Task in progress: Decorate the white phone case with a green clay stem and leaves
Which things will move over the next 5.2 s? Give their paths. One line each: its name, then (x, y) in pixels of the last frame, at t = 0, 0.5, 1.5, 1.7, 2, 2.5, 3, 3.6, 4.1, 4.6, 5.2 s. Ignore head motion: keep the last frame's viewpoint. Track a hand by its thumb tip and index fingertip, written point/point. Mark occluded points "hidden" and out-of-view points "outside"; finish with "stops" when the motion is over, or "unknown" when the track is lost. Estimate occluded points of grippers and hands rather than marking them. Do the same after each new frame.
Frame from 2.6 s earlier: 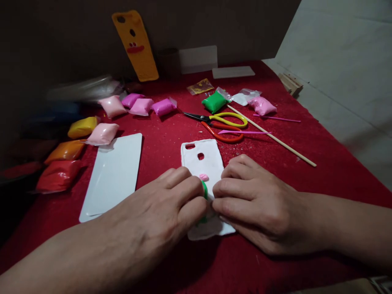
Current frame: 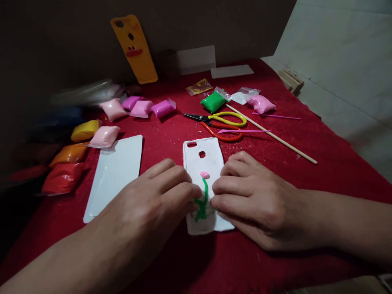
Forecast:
right hand: (225, 209)/(220, 212) (226, 209)/(221, 210) (226, 209)/(223, 212) (226, 210)/(225, 213) (225, 208)/(221, 211) (226, 210)/(223, 212) (227, 211)/(222, 212) (227, 211)/(224, 214) (215, 233)/(201, 217) unknown

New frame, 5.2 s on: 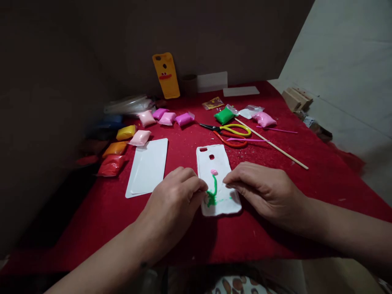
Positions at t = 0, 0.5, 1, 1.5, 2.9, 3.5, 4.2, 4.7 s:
left hand: (202, 190)/(205, 195) (199, 189)/(200, 195) (204, 227)/(206, 205) (199, 228)/(205, 204) (197, 223)/(205, 204) (197, 224)/(207, 207) (198, 223)/(210, 211) (197, 224)/(210, 211)
right hand: (233, 182)/(225, 189) (226, 188)/(218, 194) (212, 193)/(207, 197) (212, 195)/(206, 199) (214, 194)/(211, 201) (217, 197)/(216, 203) (217, 202)/(216, 206) (213, 199)/(213, 204)

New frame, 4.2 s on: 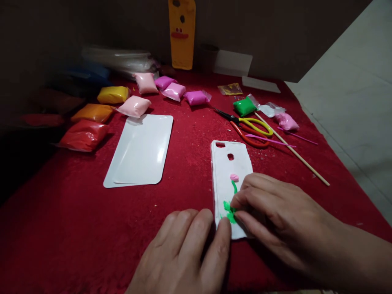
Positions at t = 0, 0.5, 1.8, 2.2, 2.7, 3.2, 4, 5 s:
small green clay piece: (227, 206) (224, 205) hidden hidden outside outside hidden hidden
right hand: (241, 213)/(237, 216) (238, 208)/(230, 213) outside outside outside outside (283, 227)/(259, 224) (242, 208)/(242, 219)

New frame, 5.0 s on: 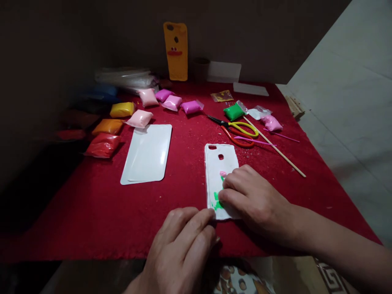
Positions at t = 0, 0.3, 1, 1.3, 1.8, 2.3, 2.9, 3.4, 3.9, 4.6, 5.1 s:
small green clay piece: hidden (223, 199) (221, 200) (223, 200) (227, 201) (241, 245) (243, 262) (242, 263) hidden hidden hidden
left hand: (205, 236)/(219, 232) (209, 246)/(216, 234) (210, 254)/(217, 234) (207, 246)/(217, 233) (204, 243)/(217, 233) (221, 261)/(222, 254) (223, 263)/(238, 256) (231, 263)/(242, 263) (198, 236)/(206, 248) (199, 236)/(208, 241) (197, 233)/(207, 239)
right hand: (224, 196)/(227, 205) (237, 200)/(225, 203) (231, 200)/(223, 204) (224, 196)/(226, 206) (239, 200)/(239, 210) (239, 239)/(244, 258) (240, 258)/(230, 253) (241, 267)/(237, 259) (244, 206)/(238, 210) (232, 196)/(231, 204) (239, 215)/(225, 204)

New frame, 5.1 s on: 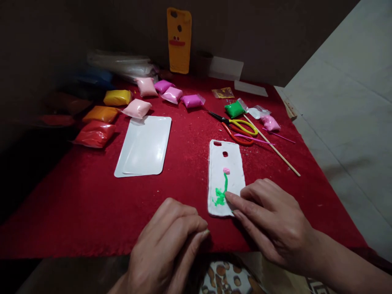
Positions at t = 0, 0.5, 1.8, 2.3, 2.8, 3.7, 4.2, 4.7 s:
small green clay piece: hidden hidden hidden hidden (228, 251) (228, 243) (238, 260) (228, 225)
right hand: (239, 210)/(225, 200) (235, 209)/(224, 200) (232, 191)/(232, 200) (225, 266)/(229, 261) (234, 264)/(236, 260) (233, 250)/(235, 254) (236, 254)/(232, 259) (254, 220)/(236, 216)

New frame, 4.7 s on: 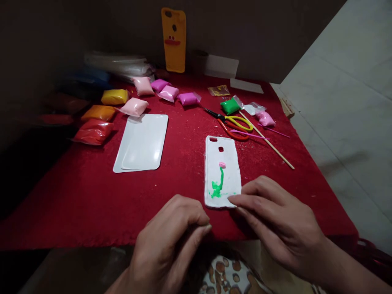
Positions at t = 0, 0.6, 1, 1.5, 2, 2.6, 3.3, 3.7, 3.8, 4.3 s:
small green clay piece: (222, 214) (217, 192) stops
left hand: (201, 226)/(211, 230) (203, 227)/(215, 230) (202, 224)/(214, 228) (198, 227)/(209, 228) stops
right hand: (246, 209)/(229, 205) (231, 198)/(219, 199) (233, 201)/(221, 201) (237, 195)/(227, 198) (235, 181)/(242, 188) (251, 186)/(238, 185) (233, 196)/(215, 192) (233, 196)/(217, 196) (234, 197)/(218, 199) (232, 195)/(215, 190)

